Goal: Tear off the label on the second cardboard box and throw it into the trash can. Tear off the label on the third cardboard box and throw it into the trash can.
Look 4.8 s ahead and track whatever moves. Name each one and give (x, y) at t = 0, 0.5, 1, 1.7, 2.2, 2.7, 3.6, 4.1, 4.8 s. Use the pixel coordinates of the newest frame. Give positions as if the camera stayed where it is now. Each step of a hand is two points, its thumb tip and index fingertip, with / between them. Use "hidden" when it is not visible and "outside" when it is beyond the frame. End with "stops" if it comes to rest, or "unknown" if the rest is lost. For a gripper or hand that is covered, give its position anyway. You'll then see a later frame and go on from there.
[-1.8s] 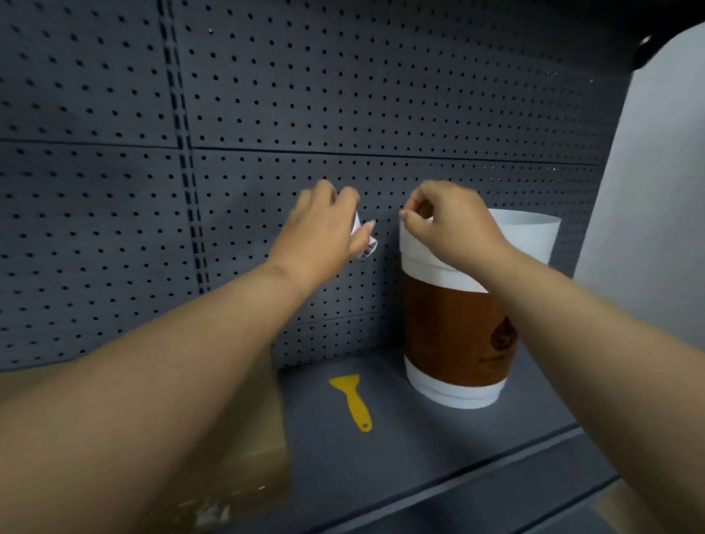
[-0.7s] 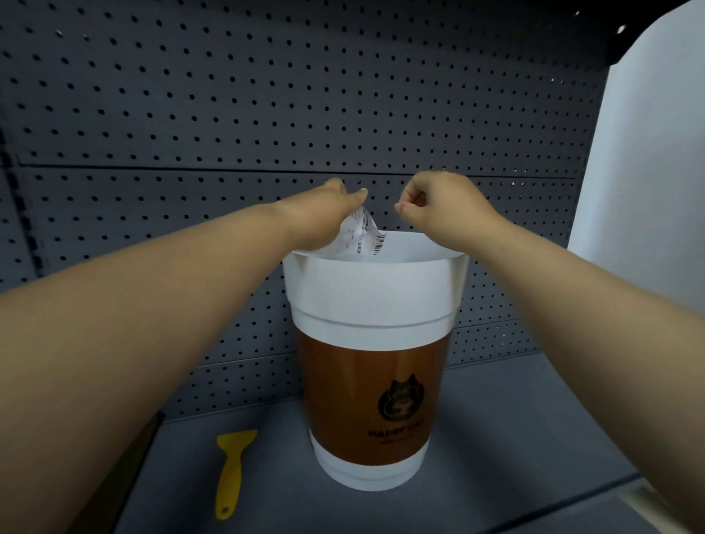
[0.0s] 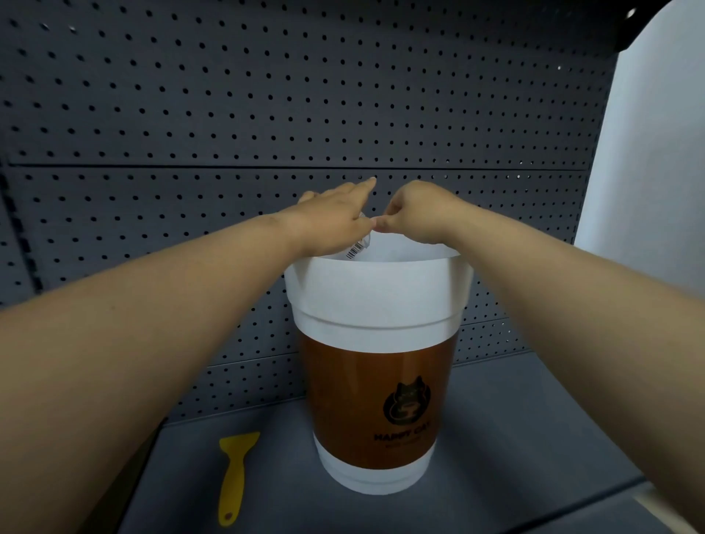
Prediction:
white barcode shipping label: (355, 247) (367, 245) (370, 248) (364, 249) (344, 253) hidden hidden hidden hidden
left hand: (369, 214)/(370, 175) (366, 212)/(371, 174) (356, 225)/(340, 241) (347, 229)/(356, 233) (347, 231)/(321, 243) (334, 248)/(336, 258) (349, 223)/(326, 230) (254, 199)/(227, 219) outside
right hand: (364, 221)/(391, 227) (379, 229)/(378, 227) (397, 252)/(397, 242) (412, 251)/(422, 253) (417, 234)/(413, 253) (415, 218)/(410, 221) (406, 214)/(397, 219) (294, 202)/(308, 211) outside

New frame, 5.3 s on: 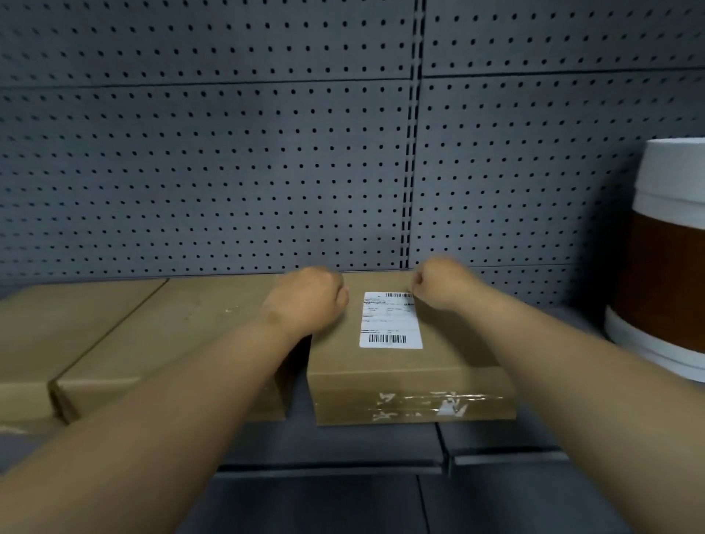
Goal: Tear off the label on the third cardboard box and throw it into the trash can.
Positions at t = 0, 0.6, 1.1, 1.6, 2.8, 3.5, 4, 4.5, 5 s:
white barcode shipping label: (390, 319) (390, 319) (390, 319) (390, 319) (390, 319) (388, 324) (389, 326) (428, 241) (379, 264)
left hand: (342, 281)/(331, 297) (352, 305)/(338, 320) (350, 306)/(342, 315) (349, 307)/(341, 314) (350, 307)/(342, 313) (350, 308)/(342, 312) (350, 307)/(341, 312) (351, 308)/(344, 311) (348, 244)/(334, 232)
right hand: (425, 284)/(424, 297) (425, 284)/(423, 298) (421, 290)/(413, 296) (371, 278)/(366, 295) (370, 280)/(368, 290) (386, 292)/(385, 298) (365, 303)/(365, 304) (448, 201)/(445, 206) (395, 226)/(395, 241)

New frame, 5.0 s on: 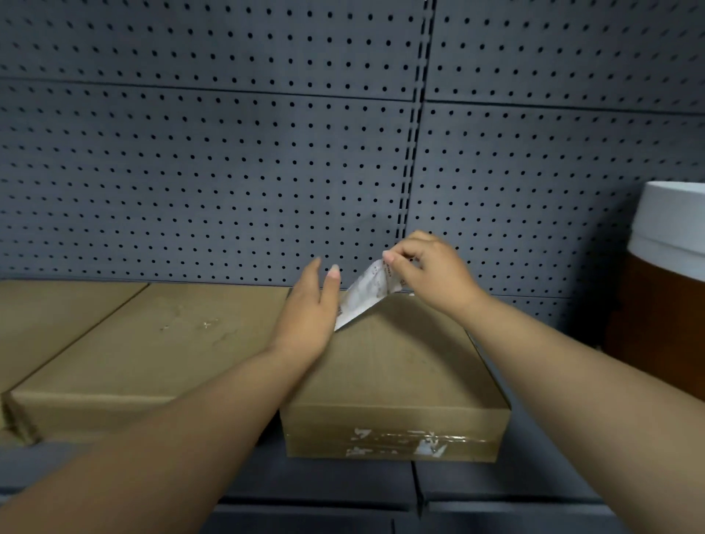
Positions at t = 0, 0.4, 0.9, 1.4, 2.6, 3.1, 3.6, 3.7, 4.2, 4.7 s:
white barcode shipping label: (366, 291) (368, 272) (312, 286) (308, 300) (306, 304) (301, 298) (292, 295) (293, 295) (295, 301) (305, 305)
left hand: (335, 266)/(322, 251) (356, 239)/(367, 254) (327, 284)/(301, 289) (312, 299)/(299, 291) (309, 304)/(300, 296) (305, 298)/(296, 285) (295, 296)/(286, 287) (297, 296)/(286, 287) (300, 300)/(291, 286) (311, 303)/(299, 290)
right hand: (386, 250)/(385, 265) (384, 246)/(367, 246) (366, 330)/(369, 333) (342, 350)/(343, 353) (407, 320)/(410, 328) (400, 302)/(402, 311) (376, 297)/(374, 302) (334, 306)/(335, 309) (312, 338)/(314, 344) (347, 374)/(349, 377)

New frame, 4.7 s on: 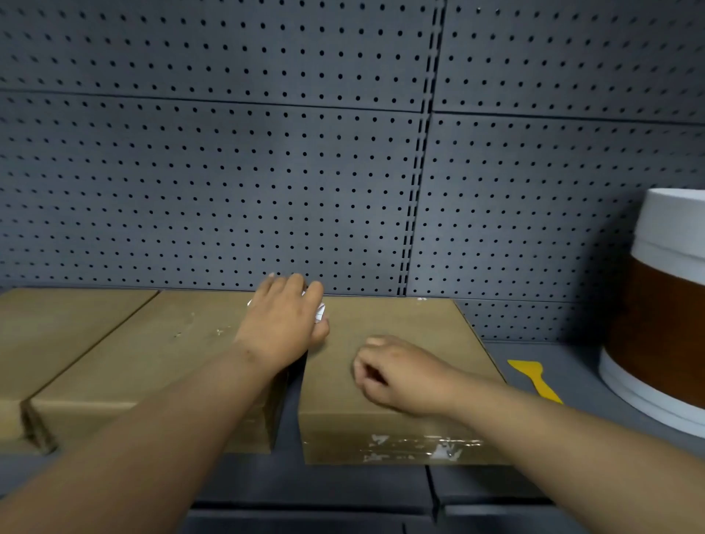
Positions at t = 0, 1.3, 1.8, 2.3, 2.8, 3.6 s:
white barcode shipping label: (318, 312) (331, 310) (454, 252) outside outside hidden
left hand: (324, 310)/(312, 297) (345, 310)/(335, 287) (458, 258)/(464, 229) outside outside outside
right hand: (362, 379)/(363, 383) (380, 388)/(379, 392) (532, 289)/(534, 295) outside outside outside

